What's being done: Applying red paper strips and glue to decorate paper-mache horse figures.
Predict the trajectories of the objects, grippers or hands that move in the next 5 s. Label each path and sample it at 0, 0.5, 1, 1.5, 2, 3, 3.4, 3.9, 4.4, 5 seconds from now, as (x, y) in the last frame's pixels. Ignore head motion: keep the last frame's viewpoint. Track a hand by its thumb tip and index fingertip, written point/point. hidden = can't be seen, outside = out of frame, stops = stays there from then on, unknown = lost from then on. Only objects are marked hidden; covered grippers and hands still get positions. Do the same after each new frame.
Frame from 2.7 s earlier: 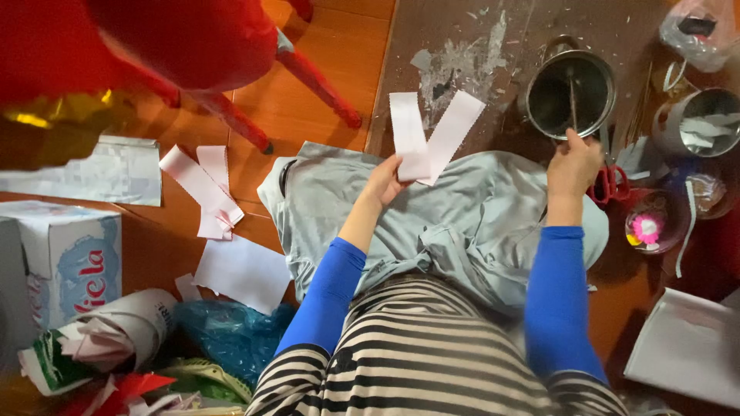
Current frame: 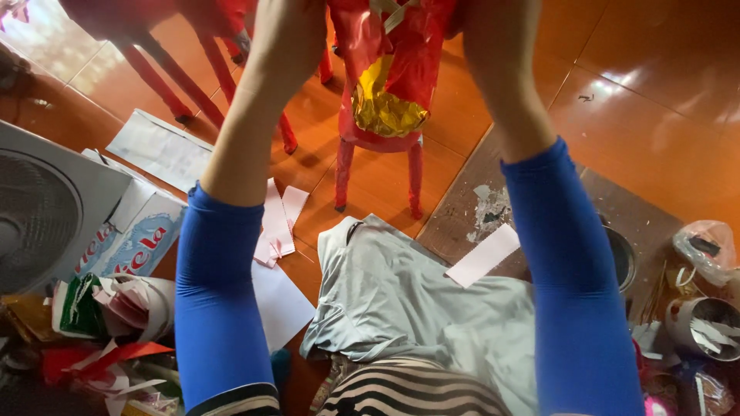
glue brush: hidden (601, 282) (601, 282) (601, 282) (613, 271) (473, 238) (469, 293) (591, 264) (599, 280) (599, 280)
red paper strip with pale back: (483, 255) (483, 255) (483, 255) (490, 257) (485, 259) (463, 255) (467, 241) (464, 237) (466, 244) (557, 138)
red paper strip with pale back: hidden hidden hidden hidden hidden (485, 223) (481, 218) (486, 208) (460, 265) (460, 265)
left hand: outside (341, 22)/outside (289, 89)/(301, 68) (464, 270)/(457, 258) (455, 274)/(452, 263) (455, 280)/(459, 277) (453, 268)/(462, 268) (453, 258)/(464, 261) (450, 243)/(457, 247) (309, 167)/(305, 161)
right hand: outside outside/(422, 1) (469, 85)/(459, 60) (536, 297)/(532, 289) (601, 302)/(613, 285) (482, 265)/(482, 252) (487, 328)/(484, 317) (590, 311)/(594, 291) (471, 246)/(471, 241) (600, 135)/(562, 111)

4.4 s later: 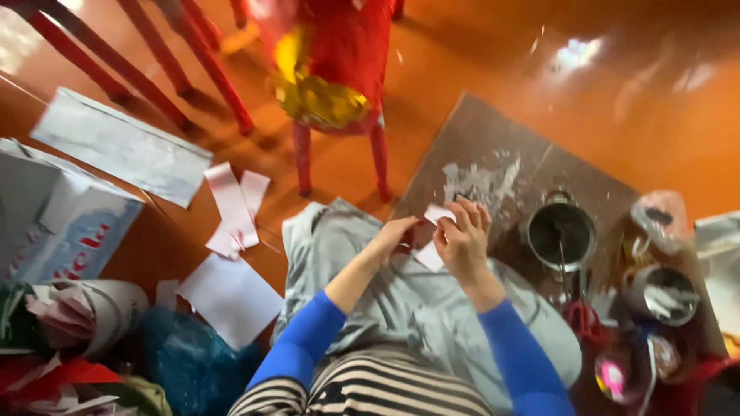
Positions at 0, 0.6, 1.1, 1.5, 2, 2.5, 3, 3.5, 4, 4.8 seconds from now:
red paper strip with pale back: (434, 222) (548, 142) (367, 240) (411, 158) (381, 15) outside outside outside outside hidden
red paper strip with pale back: (431, 254) (431, 254) (431, 254) (431, 254) (431, 254) (431, 254) (431, 254) (431, 254) (431, 254) (439, 218)
left hand: (417, 220)/(424, 224) (264, 154)/(258, 148) (402, 213)/(382, 135) (380, 205)/(378, 187) outside outside outside outside outside (387, 223)/(393, 225)
right hand: (439, 225)/(440, 221) (604, 129)/(559, 97) (425, 105)/(398, 97) (525, 92)/(495, 76) outside outside outside outside outside (426, 235)/(432, 230)

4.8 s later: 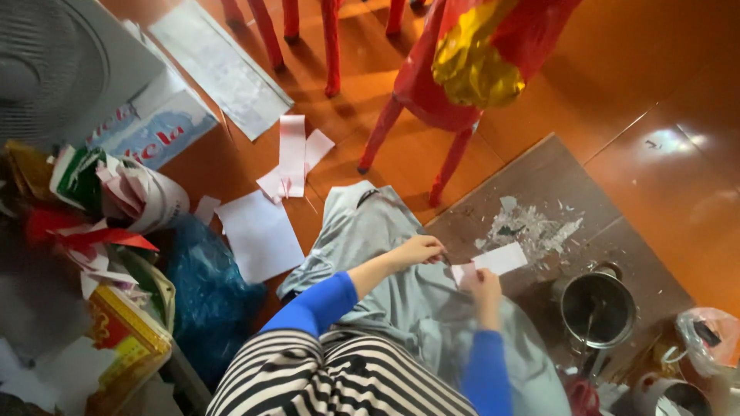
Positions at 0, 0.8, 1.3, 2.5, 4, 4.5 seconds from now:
glue brush: (590, 326) (632, 321) (579, 319) (467, 296) (577, 334) hidden
red paper strip with pale back: (490, 263) (460, 261) (459, 261) (461, 258) (462, 260) (491, 262)
left hand: (439, 245)/(444, 250) (445, 269)/(451, 268) (446, 270)/(451, 271) (442, 268)/(447, 275) (451, 267)/(460, 271) (483, 247)/(496, 257)
right hand: (468, 273)/(475, 271) (567, 315)/(585, 314) (530, 333)/(548, 329) (462, 339)/(463, 321) (573, 355)/(569, 344) (492, 277)/(502, 270)

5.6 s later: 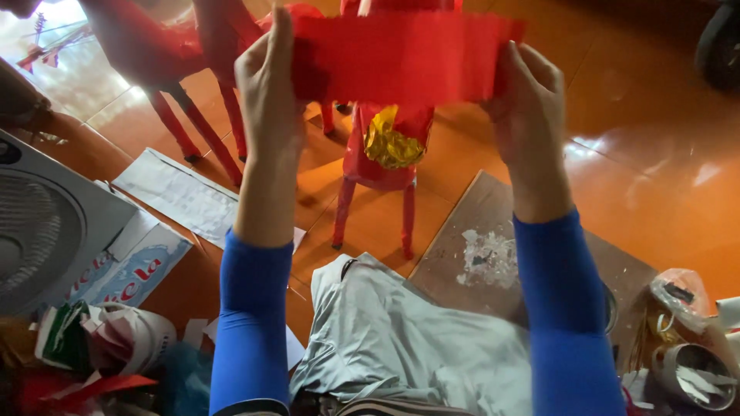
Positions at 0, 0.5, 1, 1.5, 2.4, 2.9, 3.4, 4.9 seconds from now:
red paper horse with gold muzzle: (391, 127) (391, 127) (391, 127) (391, 127) (391, 127) (391, 127) (388, 87) hidden
red paper strip with pale back: (402, 58) (401, 54) (396, 46) (392, 43) (376, 54) (376, 54) (376, 54) hidden
left hand: (281, 25)/(314, 42) (318, 25)/(335, 58) (328, 23)/(352, 40) (348, 27)/(346, 11) (396, 105)/(365, 70) (350, 86)/(337, 39) (519, 102)/(543, 53) (267, 286)/(264, 283)
right hand: (509, 44)/(483, 52) (460, 63)/(442, 47) (438, 57)/(425, 41) (431, 53)/(430, 32) (412, 109)/(407, 96) (471, 267)/(464, 260) (535, 327)/(521, 315) (461, 301)/(455, 298)

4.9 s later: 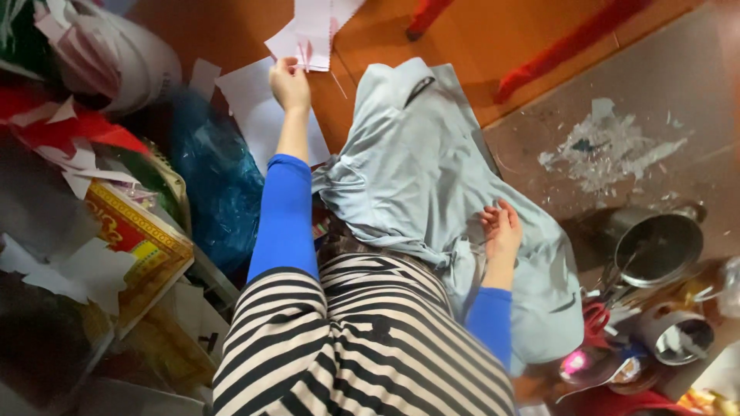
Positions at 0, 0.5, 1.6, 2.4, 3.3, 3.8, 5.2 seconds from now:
red-handled scissors: (597, 312) (597, 312) (597, 312) (597, 312) (589, 329) (597, 331) (528, 284)
red paper strip with pale back: (312, 29) (276, 17) (239, 0) (546, 261) outside outside outside
left hand: (297, 67)/(294, 60) (294, 42)/(290, 44) (313, 25)/(313, 11) (472, 175)/(482, 184) (503, 170)/(511, 174) (523, 187)/(529, 177) (504, 222)/(515, 211)
right hand: (505, 207)/(500, 199) (512, 211)/(506, 204) (493, 205)/(485, 197) (496, 220)/(494, 209) (608, 331)/(607, 331) (598, 341)/(625, 342) (548, 323)/(499, 282)

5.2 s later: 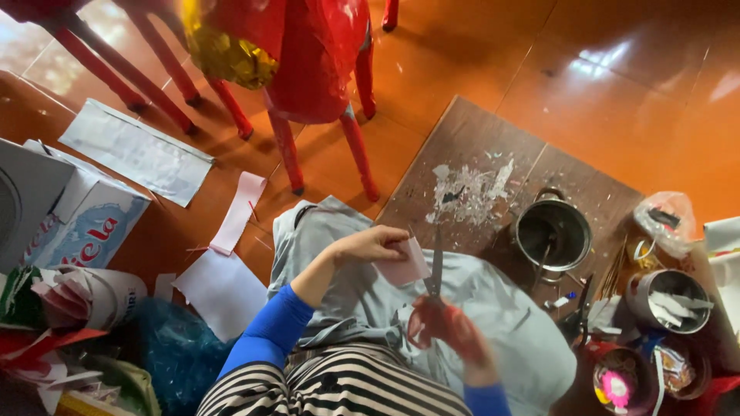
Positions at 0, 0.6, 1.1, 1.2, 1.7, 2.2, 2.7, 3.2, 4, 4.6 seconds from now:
red-handled scissors: (435, 291) (454, 275) (452, 282) (427, 289) (411, 302) (432, 284) (431, 283) (441, 274) (502, 232) (502, 232)
red paper strip with pale back: (401, 262) (405, 256) (423, 246) (416, 237) (388, 220) (381, 225) (381, 229) (390, 240) (406, 267) (460, 235)
left hand: (403, 259)/(407, 247) (397, 254)/(410, 247) (402, 245)/(406, 243) (401, 235)/(415, 251) (385, 194)/(399, 204) (383, 206)/(394, 218) (384, 210)/(392, 221) (389, 240)/(389, 249) (412, 251)/(422, 260) (441, 247)/(434, 248)
right hand: (459, 310)/(415, 303) (450, 296)/(432, 279) (441, 265)/(452, 256) (421, 272)/(429, 262) (397, 314)/(401, 292) (438, 311)/(412, 286) (442, 306)/(412, 287) (456, 268)/(428, 274) (440, 246)/(422, 230) (543, 267)/(560, 273)

